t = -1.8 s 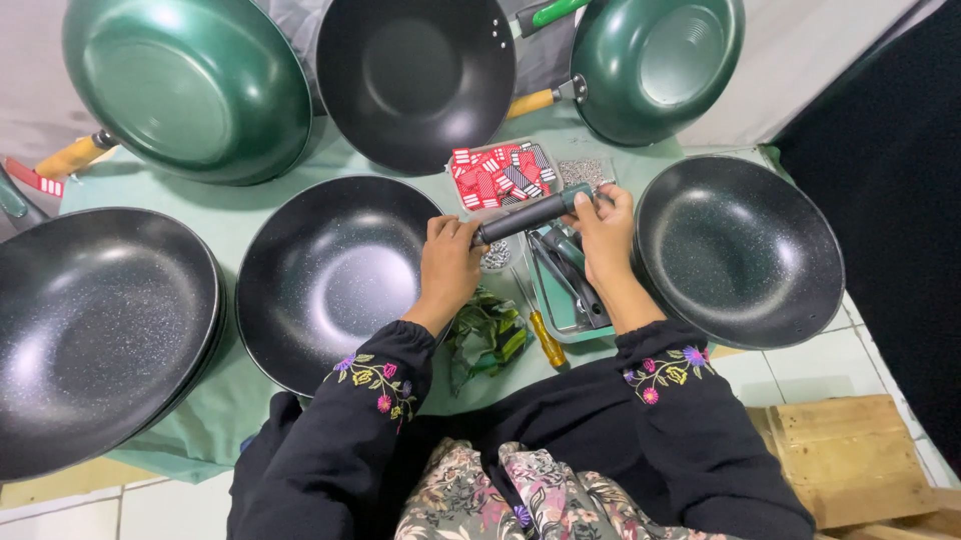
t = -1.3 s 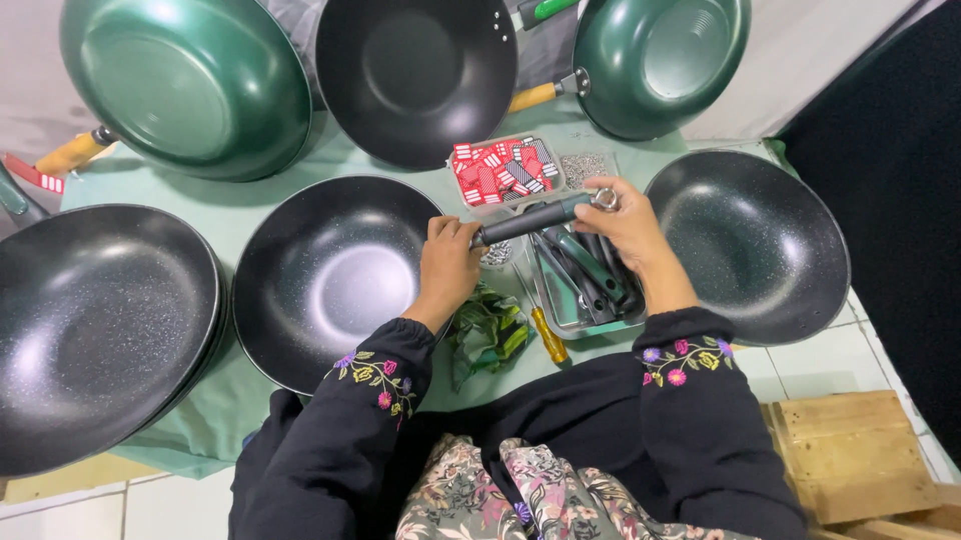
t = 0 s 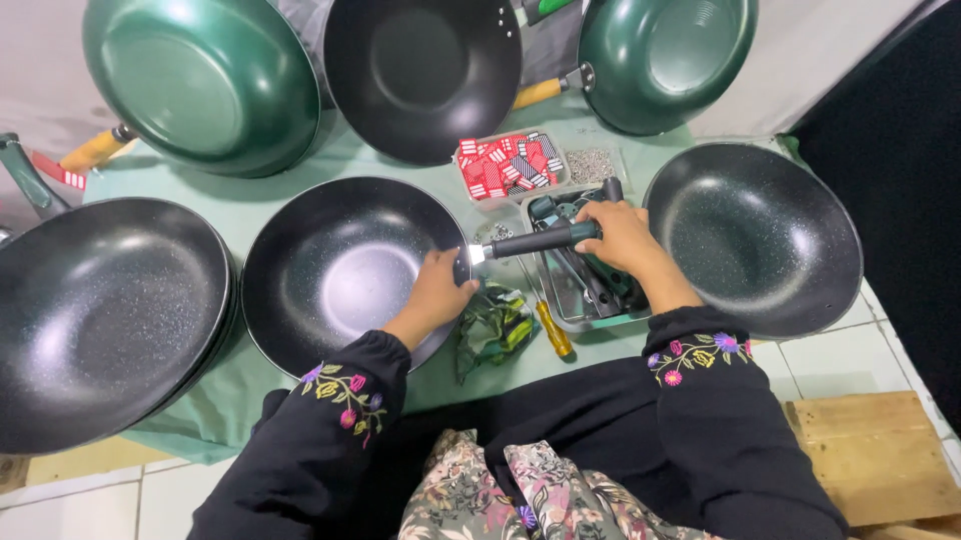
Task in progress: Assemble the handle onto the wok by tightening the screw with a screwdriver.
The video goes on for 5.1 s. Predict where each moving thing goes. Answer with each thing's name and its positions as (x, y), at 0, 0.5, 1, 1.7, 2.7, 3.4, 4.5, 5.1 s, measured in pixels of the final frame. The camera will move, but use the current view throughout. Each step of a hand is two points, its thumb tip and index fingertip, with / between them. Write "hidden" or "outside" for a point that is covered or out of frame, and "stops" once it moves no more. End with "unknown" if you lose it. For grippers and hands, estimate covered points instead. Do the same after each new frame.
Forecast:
left hand: (476, 283)/(454, 254) (474, 303)/(459, 271) (472, 305)/(459, 271) (469, 300)/(481, 253) stops
right hand: (578, 249)/(580, 223) (586, 250)/(587, 221) (582, 249)/(585, 221) (578, 242)/(580, 223) (572, 240)/(576, 222) (573, 251)/(577, 218) (585, 245)/(584, 215) (607, 227)/(597, 220)

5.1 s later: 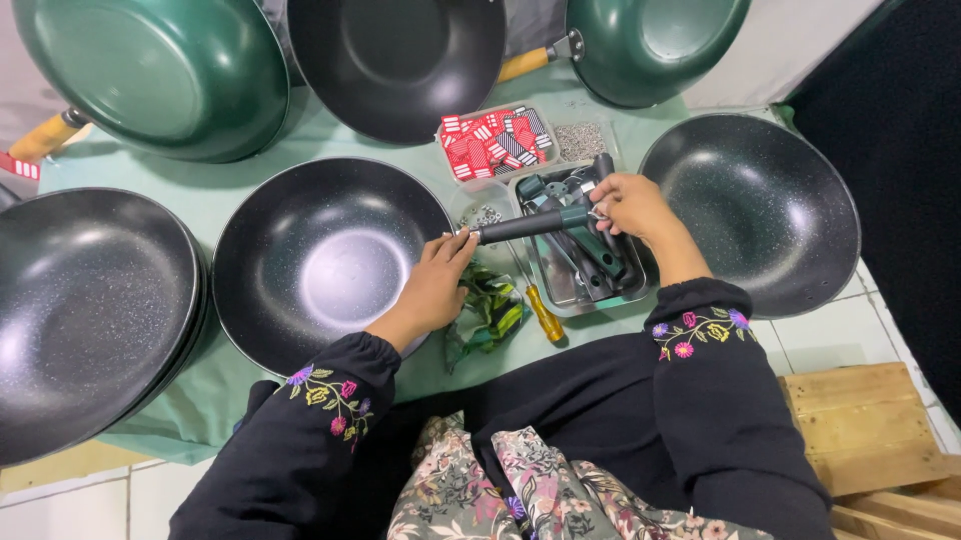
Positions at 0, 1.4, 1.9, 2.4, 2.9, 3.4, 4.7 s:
metal ring-headed screw: (598, 212) (598, 197) (591, 192) (599, 195) (588, 191) stops

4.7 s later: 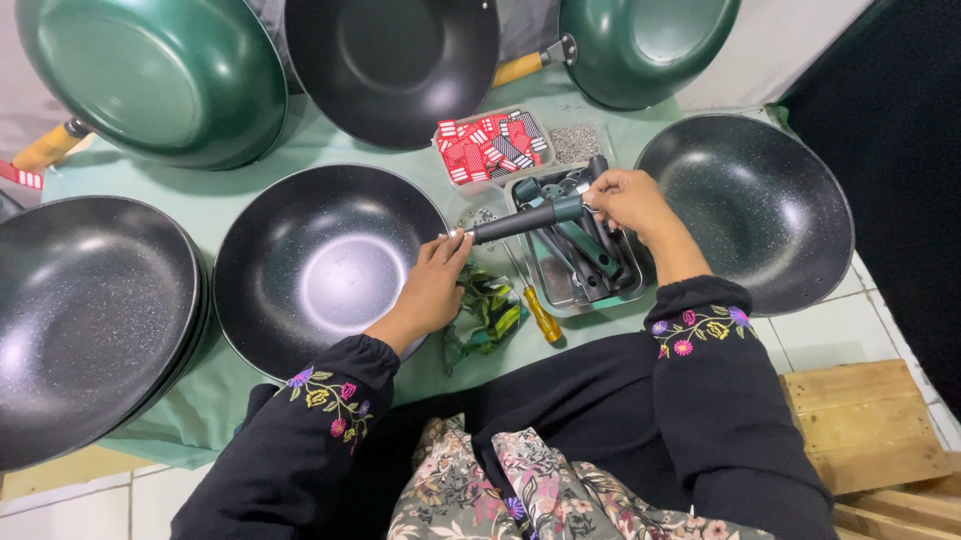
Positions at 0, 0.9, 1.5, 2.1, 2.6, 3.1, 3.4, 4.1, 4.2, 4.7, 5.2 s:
right hand: (589, 199)/(588, 200) (590, 205)/(590, 198) (591, 201)/(587, 199) (590, 210)/(588, 201) (567, 219)/(577, 191) (573, 230)/(565, 205) (566, 227)/(567, 205) (569, 234)/(571, 203) (567, 230)/(569, 204) (569, 231)/(571, 203) (568, 220)/(572, 206)

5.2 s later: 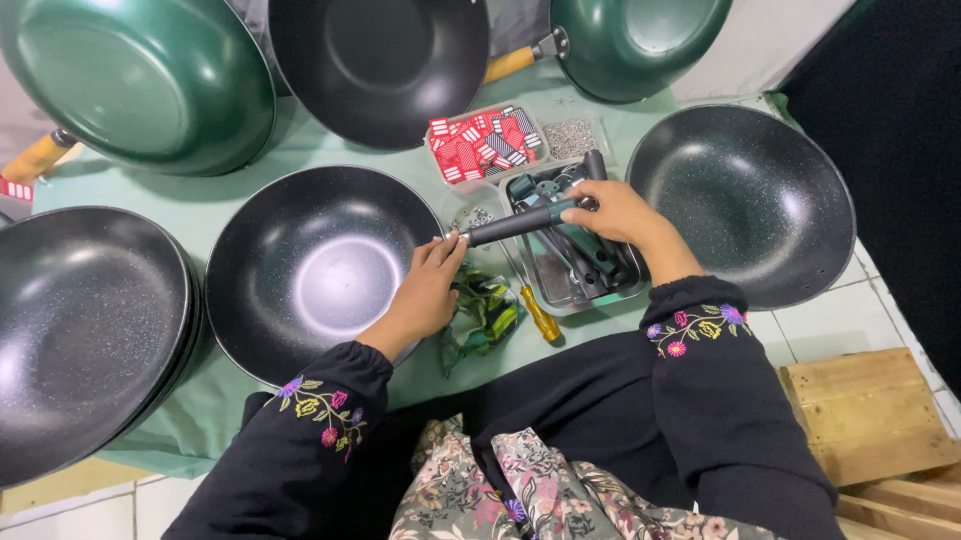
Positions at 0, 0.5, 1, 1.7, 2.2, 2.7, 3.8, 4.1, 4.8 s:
left hand: (452, 291)/(461, 240) (452, 292)/(460, 241) (452, 292)/(460, 241) (452, 292)/(459, 240) (451, 291)/(459, 240) (450, 290)/(458, 240) (450, 292)/(458, 240) (450, 293)/(458, 241) (491, 264)/(489, 225)
right hand: (564, 215)/(568, 201) (564, 208)/(568, 200) (567, 218)/(570, 197) (567, 205)/(569, 200) (567, 213)/(573, 202) (567, 221)/(569, 198) (566, 218)/(566, 188) (564, 202)/(570, 211) (557, 195)/(575, 220)

